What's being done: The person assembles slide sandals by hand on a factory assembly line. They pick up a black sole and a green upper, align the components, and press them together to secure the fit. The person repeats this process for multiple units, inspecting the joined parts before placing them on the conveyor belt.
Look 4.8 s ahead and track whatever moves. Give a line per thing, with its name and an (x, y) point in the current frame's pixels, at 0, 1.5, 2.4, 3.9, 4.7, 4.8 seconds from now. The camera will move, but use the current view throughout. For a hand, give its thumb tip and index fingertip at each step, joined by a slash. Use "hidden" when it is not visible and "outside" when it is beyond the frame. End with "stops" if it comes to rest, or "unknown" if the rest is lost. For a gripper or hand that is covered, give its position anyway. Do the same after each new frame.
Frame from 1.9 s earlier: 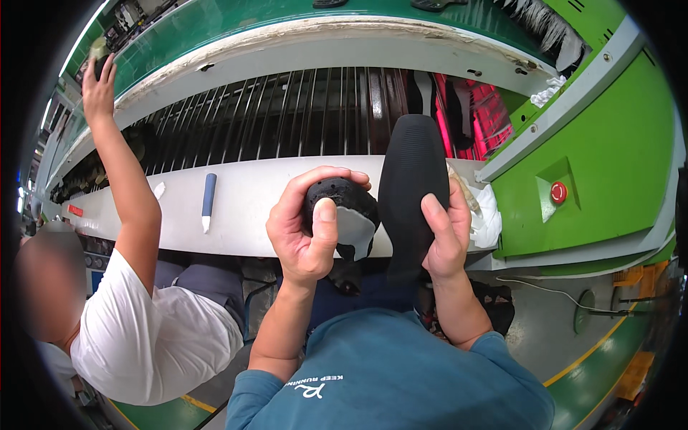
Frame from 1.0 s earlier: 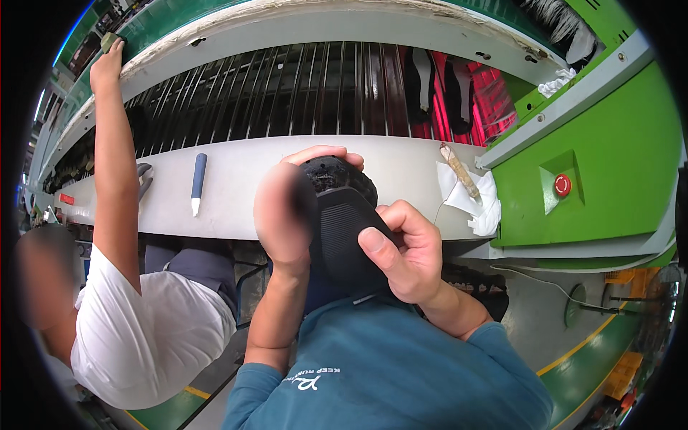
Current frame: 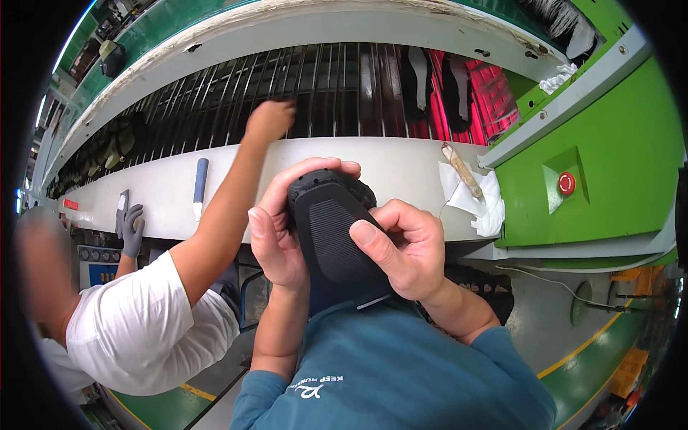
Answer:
black rubber sole: (339, 242) (343, 251) (351, 260) (359, 163) (306, 261) (297, 274)
black perforated shoe upper on green last: (328, 199) (330, 210) (334, 219) (333, 174) (304, 231) (295, 244)
left hand: (235, 211)/(327, 160) (320, 224)/(330, 174) (337, 226)/(336, 186) (283, 105)/(342, 106) (243, 274)/(279, 209) (241, 288)/(274, 228)
right hand: (357, 229)/(362, 242) (359, 243)/(365, 252) (362, 246)/(375, 255) (332, 125)/(351, 125) (315, 251)/(336, 232) (308, 268)/(326, 246)

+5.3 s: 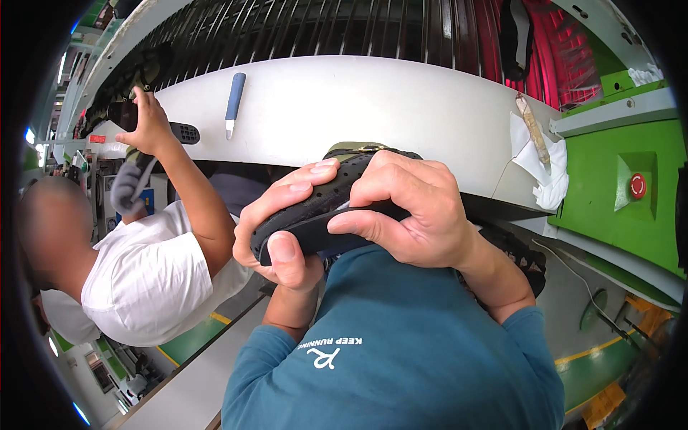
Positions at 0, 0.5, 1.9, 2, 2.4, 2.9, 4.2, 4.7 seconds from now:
black rubber sole: (323, 233) (327, 231) (384, 303) (390, 302) (410, 278) (453, 248) (355, 120) (397, 108)
black perforated shoe upper on green last: (339, 188) (343, 187) (371, 254) (378, 251) (392, 232) (432, 207) (345, 112) (344, 100)
left hand: (278, 240)/(298, 181) (291, 240)/(291, 192) (385, 325)/(400, 251) (395, 318)/(408, 248) (417, 290)/(438, 226) (432, 278)/(456, 180) (265, 103)/(290, 91) (351, 98)/(322, 77)
right hand: (334, 229)/(359, 206) (325, 233)/(351, 207) (388, 333)/(343, 226) (387, 329)/(346, 237) (393, 292)/(382, 204) (448, 293)/(412, 159) (446, 163)/(442, 121) (372, 132)/(400, 86)

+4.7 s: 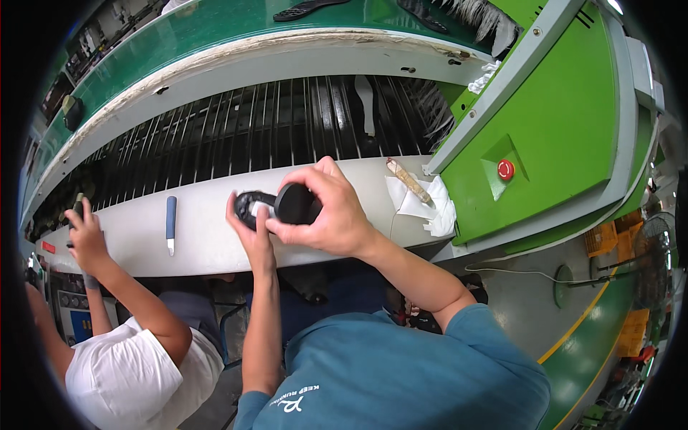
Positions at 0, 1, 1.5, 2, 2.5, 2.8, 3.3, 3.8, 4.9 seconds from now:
black rubber sole: (292, 206) (286, 231) (302, 284) (297, 292) (297, 294) (301, 294) (297, 293) (286, 294) (306, 241)
black perforated shoe upper on green last: (256, 210) (246, 209) (280, 270) (276, 279) (274, 277) (278, 270) (266, 267) (255, 268) (281, 228)
left hand: (260, 207)/(237, 194) (271, 197)/(232, 155) (241, 239)/(269, 208) (205, 262)/(274, 220) (224, 282)/(274, 226) (281, 282)/(262, 222) (264, 285)/(245, 228) (258, 300)/(242, 226) (316, 255)/(269, 189)
right hand: (276, 227)/(286, 190) (281, 255)/(292, 191) (299, 258)/(296, 247) (303, 267)/(305, 259) (300, 277)/(307, 266) (299, 283)/(305, 270) (289, 279)/(292, 259) (279, 282)/(288, 268) (307, 245)/(291, 196)

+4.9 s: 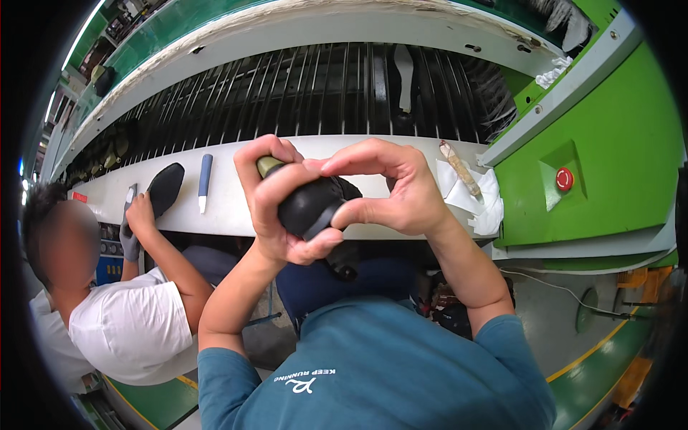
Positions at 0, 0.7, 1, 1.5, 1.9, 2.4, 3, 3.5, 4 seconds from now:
black rubber sole: (335, 220) (311, 237) (312, 235) (310, 232) (314, 230) (316, 226) (324, 222) (324, 222) (328, 216)
black perforated shoe upper on green last: (310, 202) (302, 219) (304, 217) (308, 208) (313, 205) (312, 207) (314, 202) (313, 201) (328, 190)
left hand: (344, 237)/(301, 158) (286, 247)/(262, 223) (284, 245)/(261, 224) (280, 233)/(262, 215) (284, 231)/(265, 215) (289, 234)/(271, 217) (310, 218)/(289, 201) (308, 218)/(288, 204) (342, 203)/(332, 170)
right hand: (336, 224)/(326, 168) (300, 241)/(313, 221) (299, 241)/(312, 222) (329, 217)/(334, 201) (311, 219)/(326, 197) (301, 222)/(314, 196) (331, 208)/(335, 195) (326, 208)/(328, 176) (351, 190)/(352, 161)

